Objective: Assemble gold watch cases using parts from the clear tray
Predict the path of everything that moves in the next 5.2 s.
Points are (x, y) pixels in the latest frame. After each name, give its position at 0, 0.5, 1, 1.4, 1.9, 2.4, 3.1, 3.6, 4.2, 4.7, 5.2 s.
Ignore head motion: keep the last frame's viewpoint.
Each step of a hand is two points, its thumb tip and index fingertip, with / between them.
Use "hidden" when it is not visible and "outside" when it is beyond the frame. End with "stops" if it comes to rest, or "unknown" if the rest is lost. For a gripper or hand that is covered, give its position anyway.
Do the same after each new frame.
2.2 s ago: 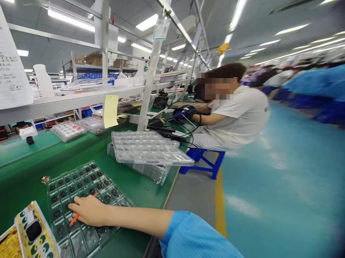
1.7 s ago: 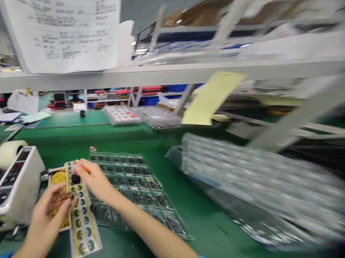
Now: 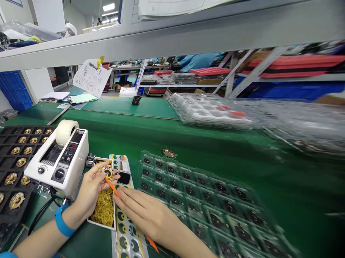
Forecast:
orange plastic stick: (131, 214) (149, 206) (152, 218) (188, 188) (149, 219) (144, 196) (135, 202) (140, 199) (140, 202) (154, 206) (214, 243)
gold watch case: (109, 173) (116, 178) (117, 182) (119, 187) (119, 191) (123, 192) (104, 166) (120, 180) (115, 178) (106, 169) (110, 172)
left hand: (110, 170)/(110, 162) (121, 182)/(119, 168) (123, 185)/(122, 173) (126, 191)/(127, 180) (121, 189)/(125, 185) (125, 200)/(131, 183) (107, 172)/(105, 159) (118, 189)/(126, 174) (113, 185)/(121, 172) (105, 175)/(111, 164) (110, 177)/(113, 164)
right hand: (128, 209)/(109, 199) (132, 192)/(123, 186) (137, 197)/(124, 196) (168, 171)/(154, 179) (129, 196)/(128, 202) (132, 191)/(128, 194) (121, 200)/(122, 207) (121, 199)/(124, 191) (122, 205)/(119, 198) (132, 201)/(130, 207) (197, 237)/(191, 246)

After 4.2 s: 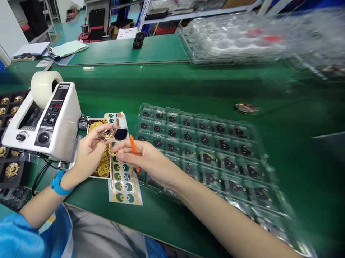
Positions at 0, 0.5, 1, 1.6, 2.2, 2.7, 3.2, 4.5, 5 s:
orange plastic stick: (134, 153) (151, 153) (203, 173) (227, 200) (153, 125) (145, 129) (139, 131) (136, 148) (139, 149)
gold watch case: (107, 134) (96, 127) (101, 129) (108, 133) (116, 136) (117, 137) (116, 138) (109, 137) (110, 140)
dark round watch component: hidden hidden hidden (189, 190) (121, 133) (118, 136) (116, 136) hidden hidden
left hand: (105, 142)/(114, 127) (96, 133)/(101, 120) (101, 135)/(104, 119) (107, 139)/(112, 125) (117, 143)/(120, 123) (118, 145)/(121, 124) (119, 145)/(121, 124) (112, 140)/(107, 141) (116, 141)/(111, 133)
right hand: (115, 158)/(113, 153) (126, 153)/(123, 160) (187, 171)/(180, 178) (202, 192)/(192, 196) (125, 130)/(127, 137) (124, 132)/(125, 140) (123, 133)/(121, 138) (120, 137)/(119, 136) (119, 138)/(114, 140)

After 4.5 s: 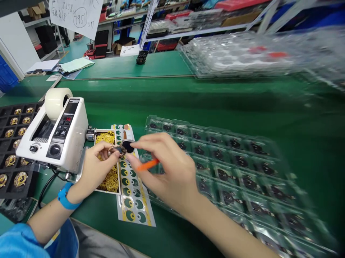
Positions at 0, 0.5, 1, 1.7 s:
gold watch case: (119, 150) (120, 154) stops
left hand: (122, 154)/(117, 154) (127, 156)/(121, 147) (124, 160)/(125, 148) (127, 157)/(122, 148)
right hand: (131, 152)/(130, 151) (129, 153)/(125, 154) stops

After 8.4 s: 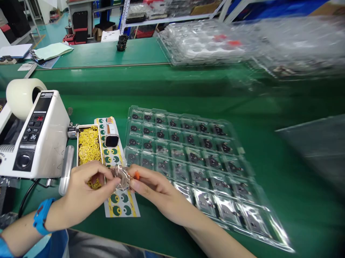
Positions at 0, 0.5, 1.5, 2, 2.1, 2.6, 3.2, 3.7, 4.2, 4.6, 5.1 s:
orange plastic stick: (137, 176) (145, 172) hidden hidden hidden (157, 173) (142, 199) (159, 215) (157, 181) (144, 168) (164, 186)
gold watch case: (121, 178) (124, 178) (118, 114) (117, 100) stops
gold watch case: outside outside outside outside outside (71, 203) (96, 162) (98, 164) (106, 181) (113, 191) (108, 180)
left hand: (115, 176)/(111, 184) (108, 167)/(112, 169) (25, 223)/(23, 209) outside outside (77, 195)/(87, 170) (96, 163)/(99, 147) (98, 166)/(102, 152) (107, 189)/(119, 170) (113, 200)/(122, 182) (107, 181)/(116, 171)
right hand: (132, 180)/(130, 191) (139, 179)/(137, 189) unknown

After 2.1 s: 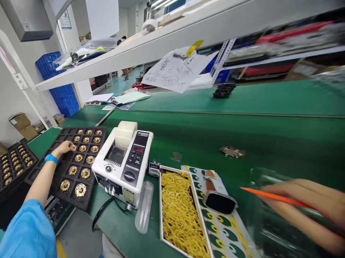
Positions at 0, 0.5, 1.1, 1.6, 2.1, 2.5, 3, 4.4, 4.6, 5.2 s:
gold watch case: (73, 147) (242, 246) (255, 221) (252, 225) (266, 255) outside (278, 253) (264, 237) (256, 238) (274, 244)
left hand: (79, 139)/(77, 137) (219, 239)/(216, 221) (220, 220)/(221, 203) (217, 227)/(225, 213) outside outside outside/(262, 257) outside/(236, 248) outside/(230, 247) outside/(257, 240)

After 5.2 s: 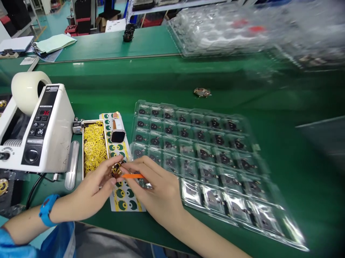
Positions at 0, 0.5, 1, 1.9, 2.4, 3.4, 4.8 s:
orange plastic stick: (133, 176) (135, 173) (117, 186) (177, 170) (220, 120) (148, 198) (128, 158)
gold watch case: (117, 170) (116, 171) (102, 159) (105, 163) (100, 159) (113, 166) (111, 162)
dark round watch component: hidden hidden hidden hidden hidden (119, 177) (110, 162)
left hand: (116, 179)/(122, 157) (115, 180)/(121, 159) (100, 161)/(105, 149) (114, 171)/(108, 155) (102, 163)/(102, 150) (113, 169)/(113, 181) (114, 167)/(114, 153)
right hand: (127, 168)/(122, 169) (126, 171)/(123, 177) (116, 175)/(114, 182) (161, 157)/(149, 154) (217, 121)/(212, 123) (133, 174)/(117, 177) (116, 157)/(116, 164)

